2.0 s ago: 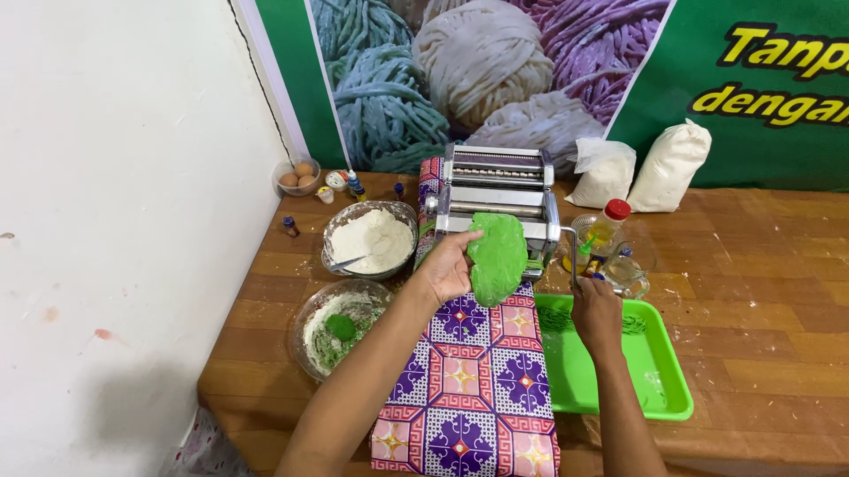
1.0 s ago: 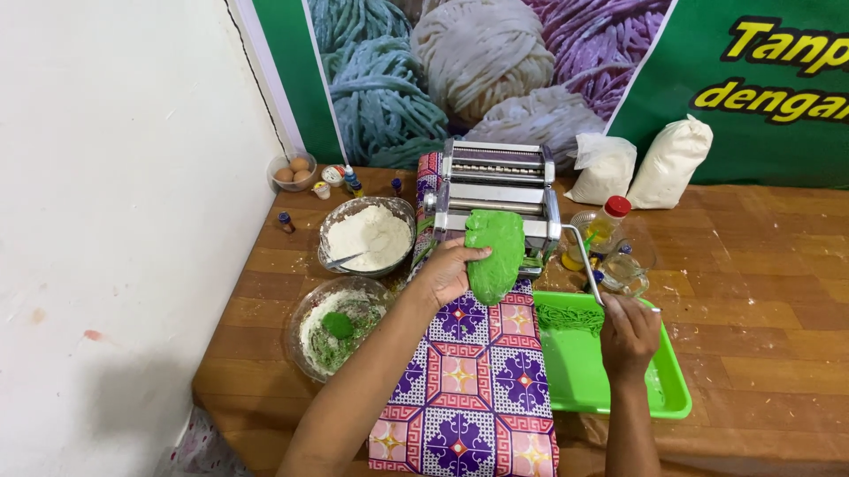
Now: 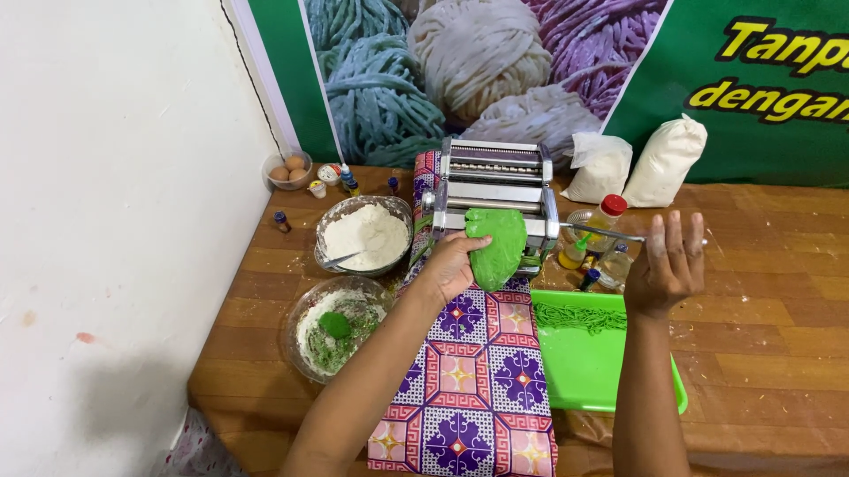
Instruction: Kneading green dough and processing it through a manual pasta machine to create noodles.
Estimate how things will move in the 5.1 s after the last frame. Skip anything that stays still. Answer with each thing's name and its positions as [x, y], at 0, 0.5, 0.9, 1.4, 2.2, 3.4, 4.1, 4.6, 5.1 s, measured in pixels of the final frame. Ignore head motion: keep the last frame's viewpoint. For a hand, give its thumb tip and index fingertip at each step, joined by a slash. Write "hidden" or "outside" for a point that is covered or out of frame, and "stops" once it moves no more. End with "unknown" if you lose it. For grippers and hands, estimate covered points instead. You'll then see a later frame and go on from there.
metal crank handle of the pasta machine: [620, 236] [625, 225] [616, 198] [605, 177] [590, 179] [580, 225] [570, 251] [575, 261] [583, 267]
right hand: [656, 227]/[654, 219] [652, 211]/[654, 201] [653, 177]/[647, 161] [603, 186]/[623, 138] [572, 194]/[613, 142] [574, 218]/[567, 217] [563, 280]/[574, 272] [576, 296]/[583, 291] [596, 303]/[597, 296]

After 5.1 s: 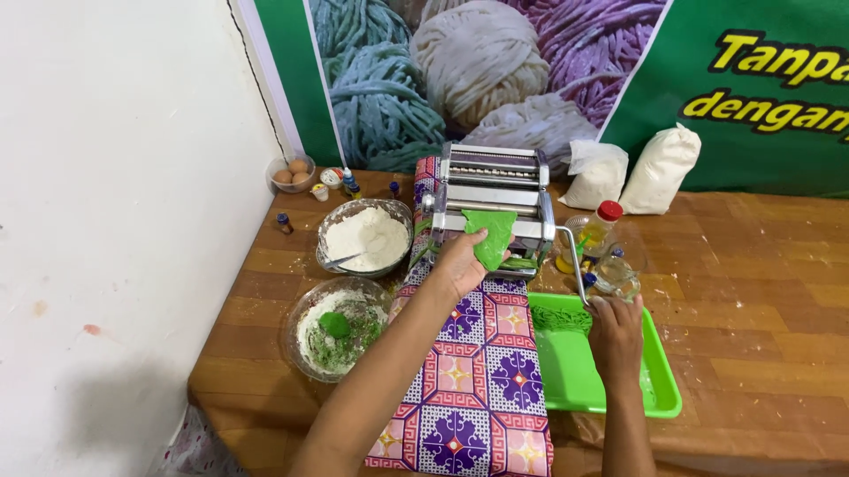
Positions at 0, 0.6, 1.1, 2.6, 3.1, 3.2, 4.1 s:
metal crank handle of the pasta machine: [578, 269] [597, 258] [608, 236] [610, 197] [602, 182] [600, 182] [588, 179]
right hand: [590, 305]/[592, 297] [632, 277]/[627, 274] [642, 233]/[636, 229] [579, 206]/[654, 167] [577, 195]/[638, 148] [574, 194]/[640, 145] [570, 196]/[615, 141]

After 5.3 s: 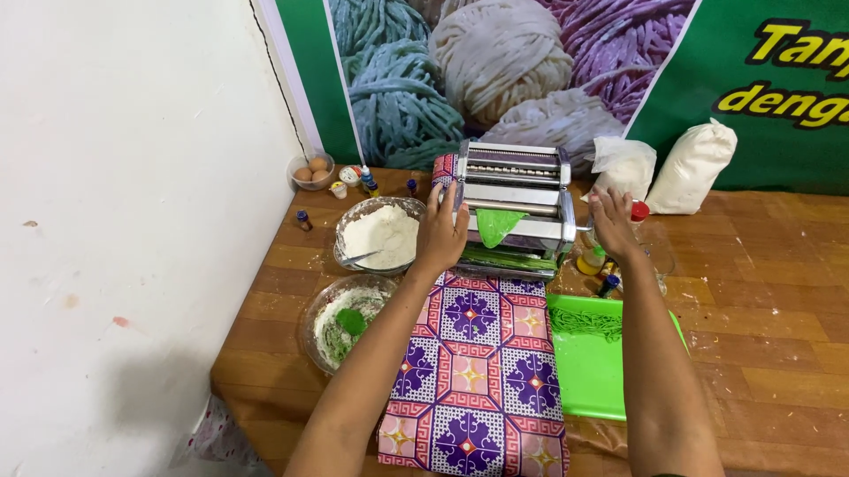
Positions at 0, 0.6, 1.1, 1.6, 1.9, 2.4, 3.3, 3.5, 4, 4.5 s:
metal crank handle of the pasta machine: [592, 223] [587, 228] [586, 242] [588, 257] [591, 262] [596, 267] [607, 267] [615, 264] [630, 237] [632, 237]
right hand: [592, 200]/[595, 187] [592, 232]/[587, 221] [571, 278]/[589, 252] [582, 297]/[594, 280] [587, 294]/[594, 287] [602, 305]/[605, 299] [625, 300]/[625, 296] [643, 287]/[641, 283] [664, 238]/[658, 234] [615, 233]/[680, 210]

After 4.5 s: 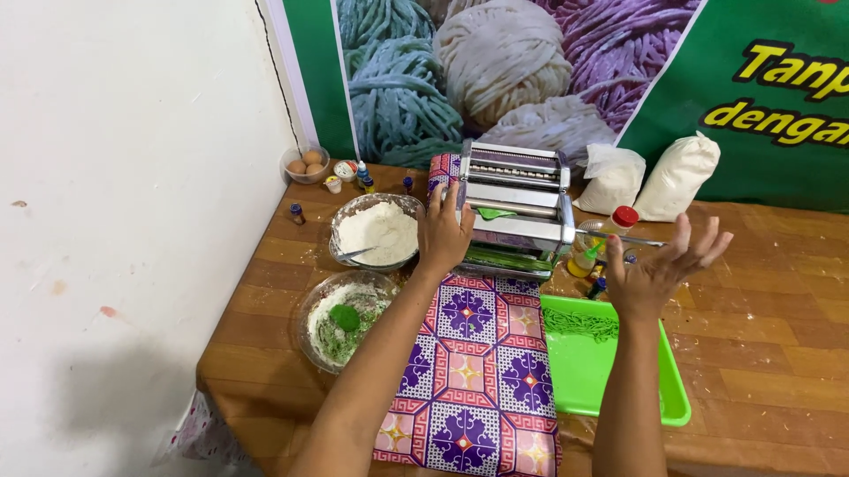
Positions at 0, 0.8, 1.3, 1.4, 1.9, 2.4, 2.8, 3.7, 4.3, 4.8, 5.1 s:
metal crank handle of the pasta machine: [629, 240] [632, 232] [627, 197] [625, 192] [623, 188] [614, 176] [603, 185] [596, 219] [584, 248] [590, 260] [588, 264]
left hand: [467, 206]/[454, 182] [466, 205]/[453, 182] [466, 205]/[453, 181] [467, 206]/[454, 183] [468, 206]/[456, 182] [468, 207]/[454, 183] [468, 206]/[454, 181] [468, 205]/[454, 181] [468, 205]/[455, 181] [457, 214]/[442, 202] [455, 242]/[453, 257]
right hand: [612, 236]/[675, 216] [624, 227]/[684, 215] [611, 199]/[665, 160] [606, 200]/[655, 157] [605, 198]/[643, 150] [568, 192]/[617, 151] [588, 207]/[575, 186] [583, 211]/[584, 202] [583, 259]/[569, 266] [590, 285]/[584, 286] [581, 289]/[589, 286]

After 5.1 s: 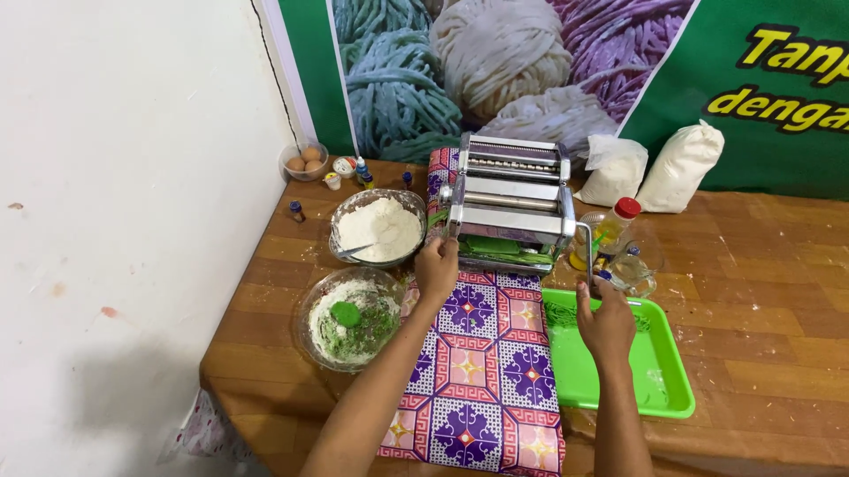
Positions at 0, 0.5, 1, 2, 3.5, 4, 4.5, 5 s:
flat sheet of green dough: [494, 246] [495, 246] [488, 252] [523, 312] [481, 299] stops
left hand: [454, 238]/[452, 252] [473, 242]/[468, 247] [484, 274]/[479, 271] [480, 301]/[478, 324] [394, 254]/[382, 245] [378, 241]/[378, 241] [406, 256]/[406, 258] [515, 301]/[516, 304]
right hand: [582, 283]/[590, 279] [568, 294]/[590, 278] [527, 302]/[520, 289] [533, 327]/[522, 295] [522, 314]/[530, 299] [522, 310]/[528, 294] [530, 307]/[540, 290] [552, 304]/[552, 292]

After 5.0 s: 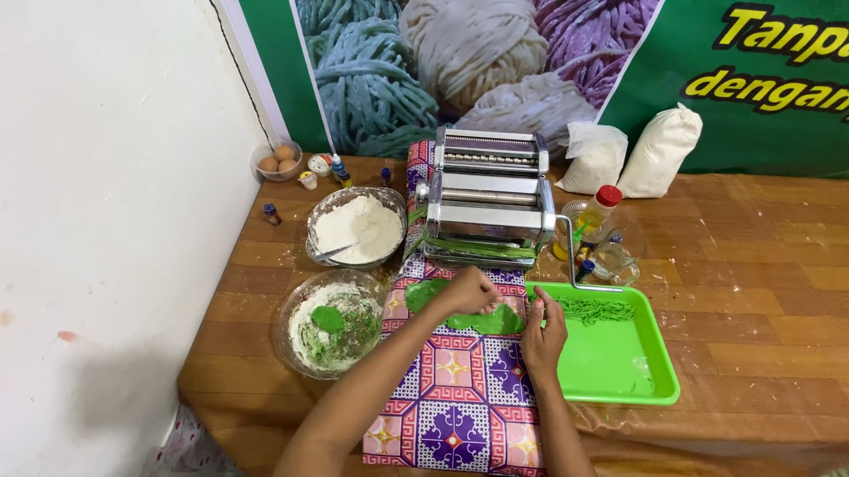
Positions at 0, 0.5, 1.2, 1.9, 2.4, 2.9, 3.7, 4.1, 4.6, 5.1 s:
flat sheet of green dough: [468, 313] [468, 313] [468, 313] [468, 313] [468, 313] [468, 313] [465, 320] [476, 293] [464, 304] [464, 304]
left hand: [500, 298]/[500, 301] [463, 293]/[463, 295] [422, 297]/[431, 270] [408, 287]/[415, 263] [419, 299]/[421, 273] [422, 299]/[422, 277] [440, 327]/[426, 294] [436, 291]/[441, 284] [437, 305]/[436, 280] [371, 245]/[373, 251]
right hand: [536, 301]/[536, 288] [535, 301]/[535, 289] [450, 332]/[467, 288] [410, 340]/[410, 304] [457, 340]/[488, 297] [441, 332]/[456, 289] [500, 323]/[512, 309] [518, 302]/[519, 289] [465, 331]/[491, 287] [469, 322]/[475, 292]

